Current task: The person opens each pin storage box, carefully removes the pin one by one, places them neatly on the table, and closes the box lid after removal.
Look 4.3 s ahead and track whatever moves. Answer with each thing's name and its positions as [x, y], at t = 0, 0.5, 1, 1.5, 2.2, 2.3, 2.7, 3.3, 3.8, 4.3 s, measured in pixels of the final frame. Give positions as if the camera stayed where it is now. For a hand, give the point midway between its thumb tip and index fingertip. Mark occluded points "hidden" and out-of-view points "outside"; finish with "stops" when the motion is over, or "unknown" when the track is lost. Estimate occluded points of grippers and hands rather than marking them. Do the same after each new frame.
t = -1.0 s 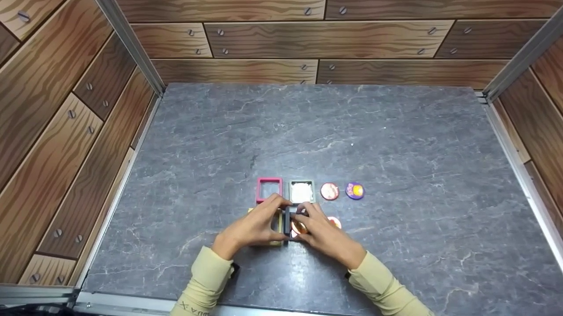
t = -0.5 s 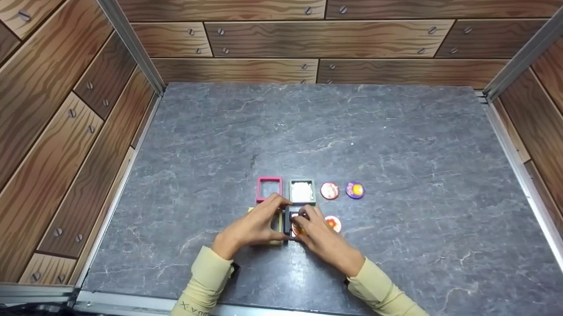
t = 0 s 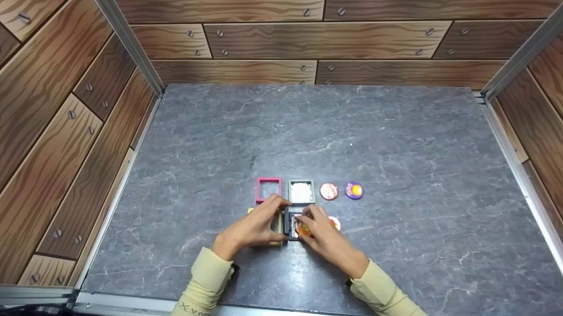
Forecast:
orange round pin: [304, 229] [320, 229] [336, 224] [355, 221] stops
right hand: [306, 229] [320, 227] [336, 222] [354, 221] [355, 222] [356, 222] [356, 222] [356, 215] [330, 214] [305, 215]

